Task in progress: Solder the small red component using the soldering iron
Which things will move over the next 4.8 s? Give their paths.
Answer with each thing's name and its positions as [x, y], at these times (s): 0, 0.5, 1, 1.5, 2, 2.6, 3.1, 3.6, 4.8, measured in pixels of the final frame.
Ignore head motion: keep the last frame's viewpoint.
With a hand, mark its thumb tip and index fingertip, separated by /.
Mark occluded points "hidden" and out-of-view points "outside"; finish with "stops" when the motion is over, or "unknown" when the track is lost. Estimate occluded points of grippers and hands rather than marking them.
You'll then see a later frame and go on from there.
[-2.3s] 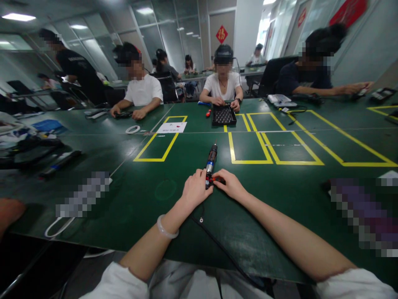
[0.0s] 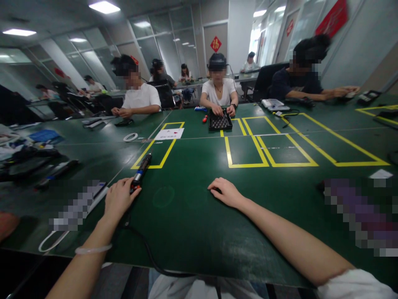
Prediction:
black and blue corded soldering iron: [139, 174] [139, 174] [139, 174] [139, 174] [139, 174] [139, 174] [140, 174] [144, 174] [206, 171]
left hand: [139, 188]/[134, 180] [153, 177]/[151, 177] [211, 186]/[213, 179] [210, 188]/[209, 183] [210, 188]/[211, 184] [204, 182]/[208, 184] [146, 182]/[138, 173] [150, 188]/[142, 177] [209, 191]/[208, 175]

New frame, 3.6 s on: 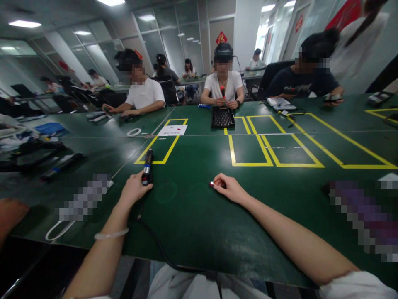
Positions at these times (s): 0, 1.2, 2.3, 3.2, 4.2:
black and blue corded soldering iron: [147, 169] [211, 167] [199, 167] [144, 167] [142, 167]
left hand: [153, 183]/[146, 172] [211, 188]/[211, 173] [199, 182]/[195, 170] [145, 179]/[138, 172] [213, 185]/[214, 179]

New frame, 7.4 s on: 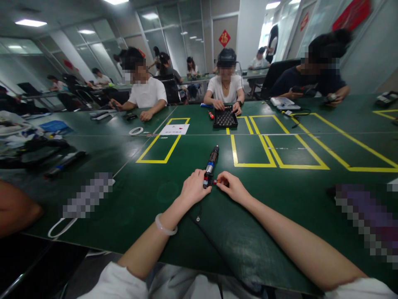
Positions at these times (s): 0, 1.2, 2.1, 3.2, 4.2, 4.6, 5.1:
black and blue corded soldering iron: [210, 167] [211, 169] [143, 166] stops
left hand: [210, 187]/[207, 175] [209, 186]/[206, 171] [144, 177]/[137, 170] [215, 183]/[219, 176] [217, 188]/[217, 184] [215, 185]/[216, 183] [170, 169]/[167, 159]
right hand: [218, 184]/[218, 183] [217, 190]/[210, 185] [216, 190]/[213, 189] [216, 189]/[214, 181] [218, 183]/[219, 187] [216, 186]/[216, 183] [216, 186]/[216, 184]

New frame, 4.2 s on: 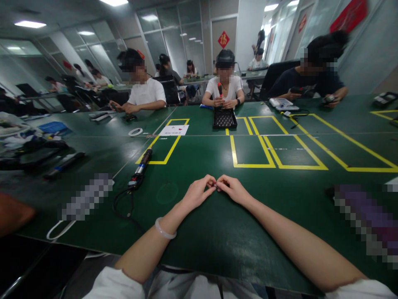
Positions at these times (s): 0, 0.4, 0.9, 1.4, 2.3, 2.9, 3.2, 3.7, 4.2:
black and blue corded soldering iron: [141, 169] [141, 169] [141, 169] [143, 168] [211, 169] [213, 171] [213, 169] [182, 170] [150, 167]
left hand: [216, 189]/[217, 184] [215, 186]/[215, 184] [170, 170]/[167, 160] [147, 183]/[141, 173] [210, 190]/[209, 173] [215, 190]/[211, 175] [214, 187]/[210, 173] [181, 185]/[177, 172] [150, 179]/[145, 170]

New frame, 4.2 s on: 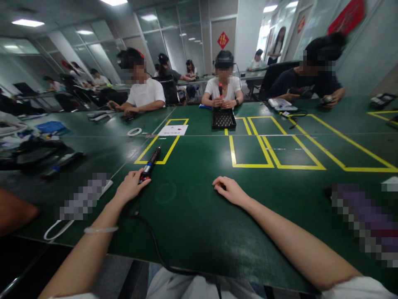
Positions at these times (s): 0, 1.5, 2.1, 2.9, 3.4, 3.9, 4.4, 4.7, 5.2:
black and blue corded soldering iron: [149, 167] [143, 165] [143, 165] [143, 165] [143, 165] [154, 164] [195, 166] [211, 170] [214, 170]
left hand: [149, 179]/[143, 170] [213, 188]/[215, 180] [214, 187]/[215, 183] [167, 167]/[162, 158] [146, 178]/[137, 170] [157, 179]/[151, 169] [196, 184]/[193, 170] [211, 191]/[210, 175] [212, 192]/[212, 176]

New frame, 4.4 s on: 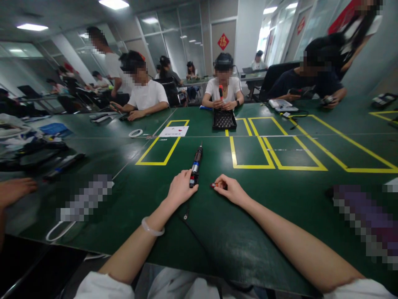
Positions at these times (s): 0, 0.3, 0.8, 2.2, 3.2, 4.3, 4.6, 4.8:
black and blue corded soldering iron: [195, 167] [212, 171] [215, 171] [165, 169] [147, 167] stops
left hand: [197, 185]/[193, 171] [212, 192]/[211, 176] [213, 193]/[213, 177] [164, 182]/[160, 170] [187, 173]/[188, 172] [215, 189]/[215, 186] stops

